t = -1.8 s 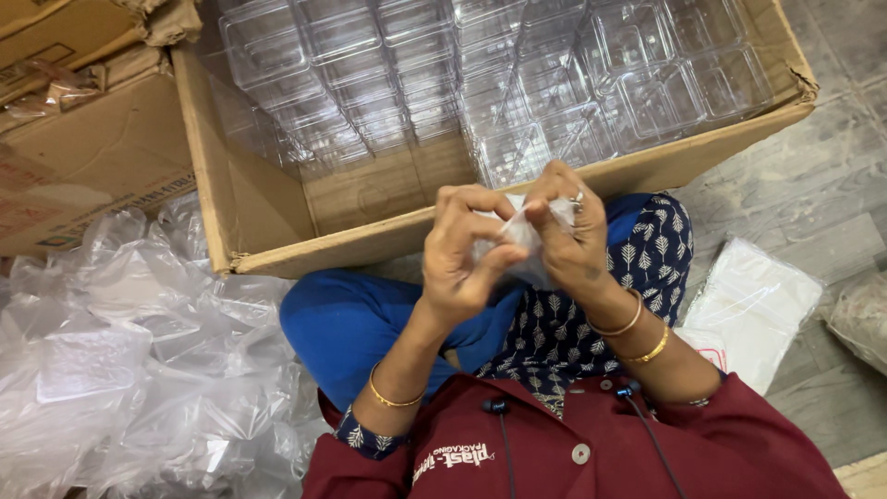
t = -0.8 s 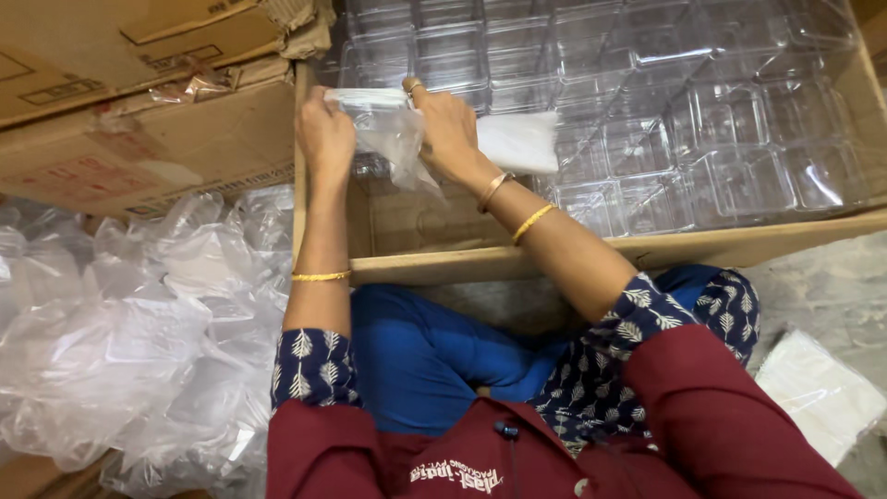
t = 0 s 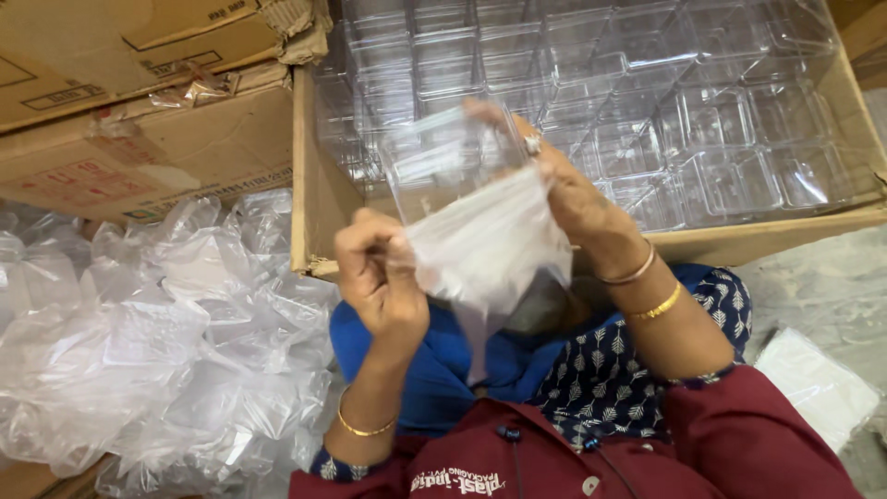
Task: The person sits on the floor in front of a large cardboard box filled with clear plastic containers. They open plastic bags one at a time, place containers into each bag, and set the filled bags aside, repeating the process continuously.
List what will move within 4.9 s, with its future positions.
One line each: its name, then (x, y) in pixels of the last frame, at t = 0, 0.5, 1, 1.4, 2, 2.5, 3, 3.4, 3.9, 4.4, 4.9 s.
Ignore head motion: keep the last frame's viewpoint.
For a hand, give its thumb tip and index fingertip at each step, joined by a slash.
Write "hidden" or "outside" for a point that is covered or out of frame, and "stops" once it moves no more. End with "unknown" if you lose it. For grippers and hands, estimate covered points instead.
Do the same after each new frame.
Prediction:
bunch of thin plastic bags: (552, 243) (485, 262) (557, 234) (547, 215) (543, 216) (535, 238) (609, 148) (568, 189) (544, 186) (551, 229) (588, 209)
thin plastic bag: (485, 256) (514, 339) (65, 300) hidden hidden hidden hidden hidden hidden hidden hidden
clear plastic container: (455, 173) (525, 377) (64, 300) hidden hidden hidden hidden hidden hidden hidden hidden
torn thin plastic bag: hidden hidden hidden hidden hidden (504, 216) (784, 137) (688, 204) (650, 227) (526, 179) (517, 185)
left hand: (399, 232)/(390, 227) (488, 336)/(500, 322) outside (456, 215)/(437, 170) (540, 204)/(524, 190) (465, 193)/(478, 205) (351, 144)/(339, 136) (562, 199)/(551, 166) (552, 189)/(540, 166) (467, 147)/(476, 159) (452, 139)/(455, 147)
right hand: (532, 163)/(473, 126) (492, 239)/(503, 248) (588, 201)/(593, 188) (565, 183)/(580, 166) (557, 174)/(561, 177) (576, 167)/(564, 183) (652, 103)/(651, 126) (581, 142)/(586, 169) (554, 149)/(570, 171) (585, 159)/(588, 167) (604, 134)/(606, 136)

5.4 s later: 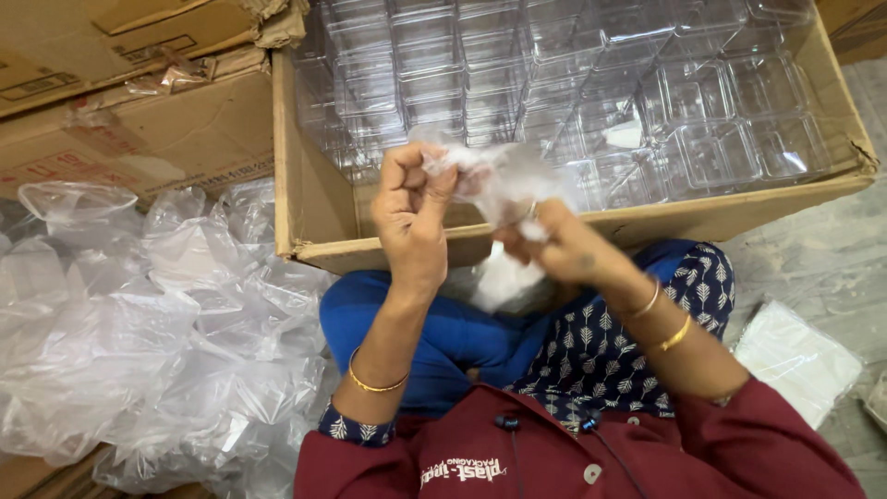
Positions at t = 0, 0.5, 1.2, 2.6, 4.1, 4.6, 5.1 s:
bunch of thin plastic bags: (506, 270) (513, 257) (533, 255) (517, 234) (543, 233) (564, 228) (568, 232)
torn thin plastic bag: (499, 173) (493, 208) (498, 248) outside hidden hidden hidden
left hand: (458, 176)/(453, 166) (496, 217)/(488, 208) (502, 266)/(516, 243) outside (536, 223)/(525, 210) (564, 217)/(540, 198) (552, 242)/(544, 230)
right hand: (510, 231)/(503, 222) (499, 230)/(509, 187) (524, 251)/(525, 258) (535, 208)/(526, 200) (561, 196)/(575, 204) (569, 196)/(610, 168) (602, 179)/(578, 197)

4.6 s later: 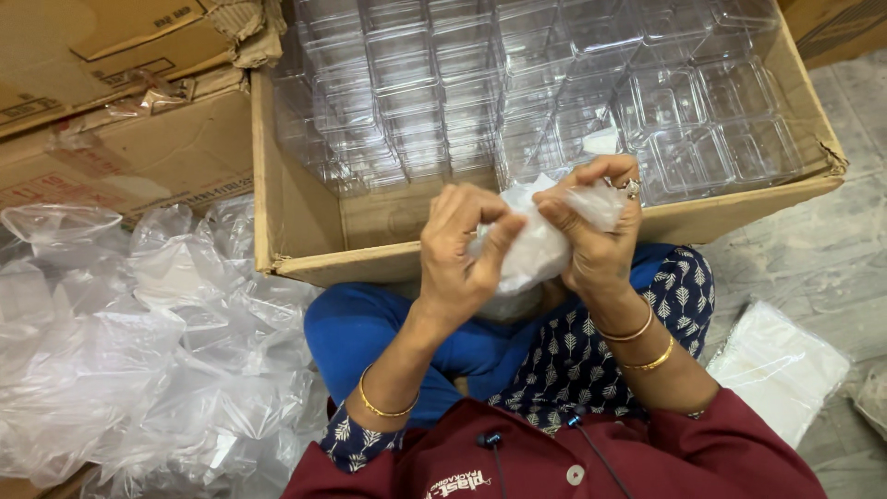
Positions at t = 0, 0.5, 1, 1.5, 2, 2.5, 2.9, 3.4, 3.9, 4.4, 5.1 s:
bunch of thin plastic bags: (541, 236) (544, 240) (578, 225) (527, 145) (488, 178) (565, 261) (514, 225) (492, 204) (490, 216) (512, 218) (553, 163)
thin plastic bag: hidden (531, 240) (520, 226) (391, 138) (429, 144) (496, 285) (506, 338) (22, 306) hidden hidden hidden
clear plastic container: hidden hidden (395, 63) (395, 63) (399, 69) (479, 215) (516, 370) (22, 309) hidden hidden hidden
left hand: (538, 225)/(514, 207) (527, 250)/(520, 239) (455, 197)/(447, 165) (341, 86)/(342, 82) (352, 101)/(354, 105) (408, 198)/(425, 166) (483, 314)/(500, 308) outside (471, 231)/(445, 184) (514, 215)/(499, 206) (430, 82)/(423, 64)
right hand: (545, 204)/(584, 176) (575, 186)/(556, 205) (577, 193)/(610, 196) (420, 91)/(422, 87) (463, 61)/(458, 75) (533, 144)/(492, 159) (462, 213)/(474, 221) (511, 160)/(513, 154) (493, 171)/(503, 171) (513, 160)/(510, 177) (509, 75)/(522, 63)

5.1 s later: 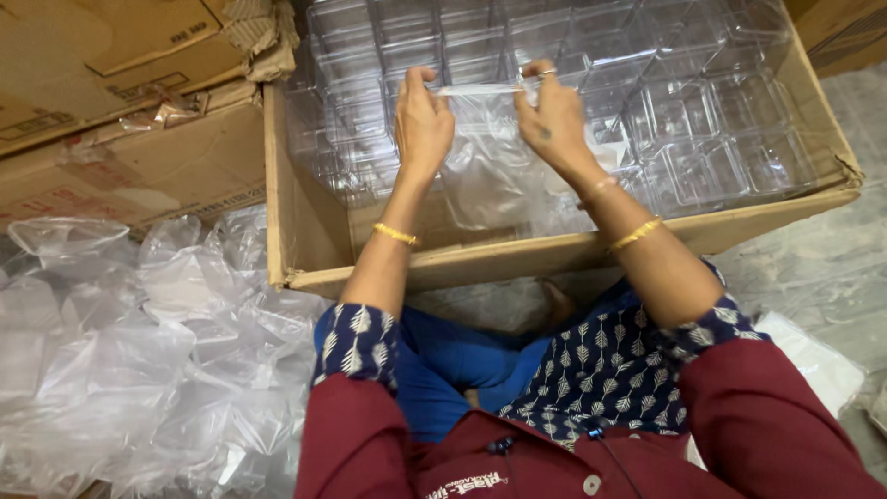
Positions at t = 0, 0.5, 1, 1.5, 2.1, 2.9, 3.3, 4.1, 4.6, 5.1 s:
bunch of thin plastic bags: (561, 173) (598, 155) (602, 158) (519, 182) (528, 270) (528, 230) (543, 241) (544, 253) (540, 246) (564, 268)
thin plastic bag: (488, 152) (480, 148) (475, 152) (482, 158) (531, 345) (66, 298) (60, 304) hidden hidden hidden
clear plastic container: (474, 67) (474, 67) (476, 80) (482, 132) (494, 295) (66, 303) (59, 307) hidden hidden hidden
thin plastic bag: hidden hidden hidden hidden hidden hidden hidden hidden (525, 245) (531, 284)
left hand: (438, 93)/(432, 75) (434, 95)/(438, 81) (431, 99)/(436, 85) (434, 128)/(434, 132) (450, 373)/(455, 357) outside/(5, 332) outside (476, 229)/(492, 231) (510, 206)/(507, 214) (476, 205)/(466, 188)
right hand: (518, 86)/(530, 74) (514, 107)/(528, 84) (512, 113)/(516, 98) (541, 105)/(533, 112) (588, 287)/(535, 195) (553, 198)/(553, 160) (549, 194)/(570, 178) (577, 173)/(560, 187) (563, 196)/(563, 195) (578, 188)/(575, 209)

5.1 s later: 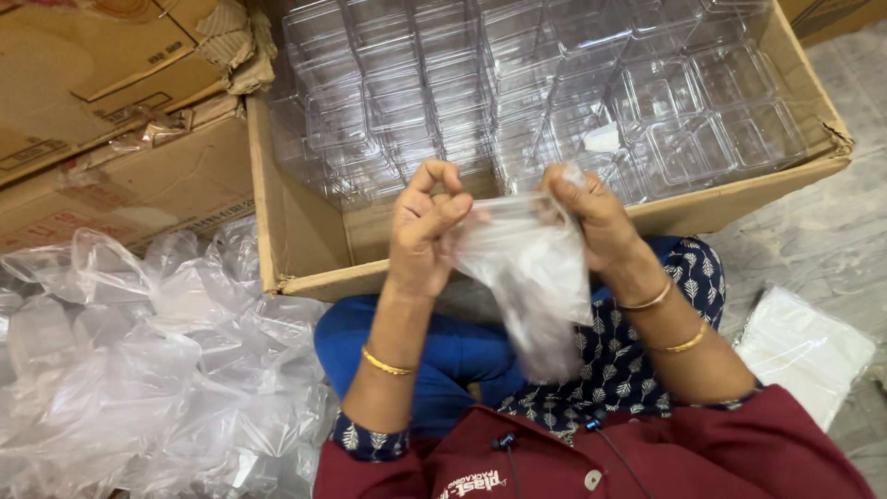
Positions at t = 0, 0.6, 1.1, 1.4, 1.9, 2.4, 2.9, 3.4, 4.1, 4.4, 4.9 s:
bunch of thin plastic bags: (557, 256) (582, 170) (573, 170) (588, 211) (614, 181) (593, 167) (557, 189) (563, 197) (608, 152) (600, 141) (613, 156)
thin plastic bag: (524, 274) (506, 112) (520, 112) (547, 182) (583, 319) (49, 298) hidden hidden hidden hidden hidden
clear plastic container: hidden (508, 40) (516, 44) (541, 108) (591, 341) (48, 298) hidden hidden hidden hidden hidden
left hand: (462, 200)/(452, 183) (459, 66)/(457, 51) (472, 68)/(472, 64) (480, 145)/(468, 124) (543, 306)/(559, 287) (12, 334)/(26, 321) (334, 207)/(327, 189) (568, 214)/(547, 198) (536, 55)/(530, 47) (519, 49)/(516, 39) (528, 60)/(529, 44)
right hand: (565, 176)/(564, 196) (541, 65)/(546, 52) (564, 55)/(558, 55) (617, 104)/(563, 77) (530, 212)/(531, 221) (619, 134)/(619, 107) (572, 152)/(592, 131) (563, 148)/(557, 161) (621, 48)/(635, 39) (595, 55)/(604, 42) (612, 61)/(623, 51)

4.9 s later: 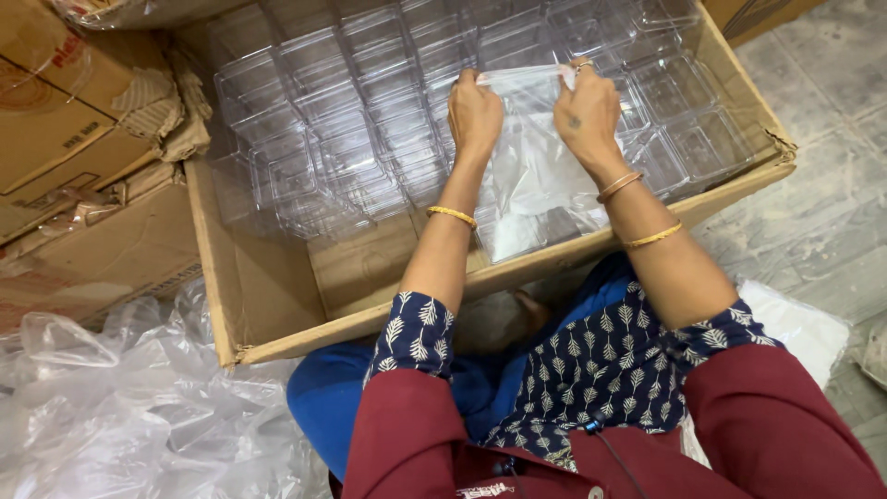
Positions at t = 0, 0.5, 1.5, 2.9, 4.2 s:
bunch of thin plastic bags: (575, 166) (582, 163) (530, 263) (510, 244) (541, 189)
thin plastic bag: (529, 139) (536, 128) (435, 368) hidden hidden
clear plastic container: (521, 58) (538, 52) (446, 383) hidden hidden
thin plastic bag: hidden hidden hidden (496, 246) (491, 164)
left hand: (480, 81)/(479, 65) (489, 65)/(491, 59) (386, 337)/(397, 330) (489, 216)/(483, 223) (445, 139)/(441, 130)
right hand: (562, 75)/(571, 64) (580, 62)/(571, 74) (513, 251)/(506, 216) (515, 198)/(520, 199) (511, 114)/(513, 110)

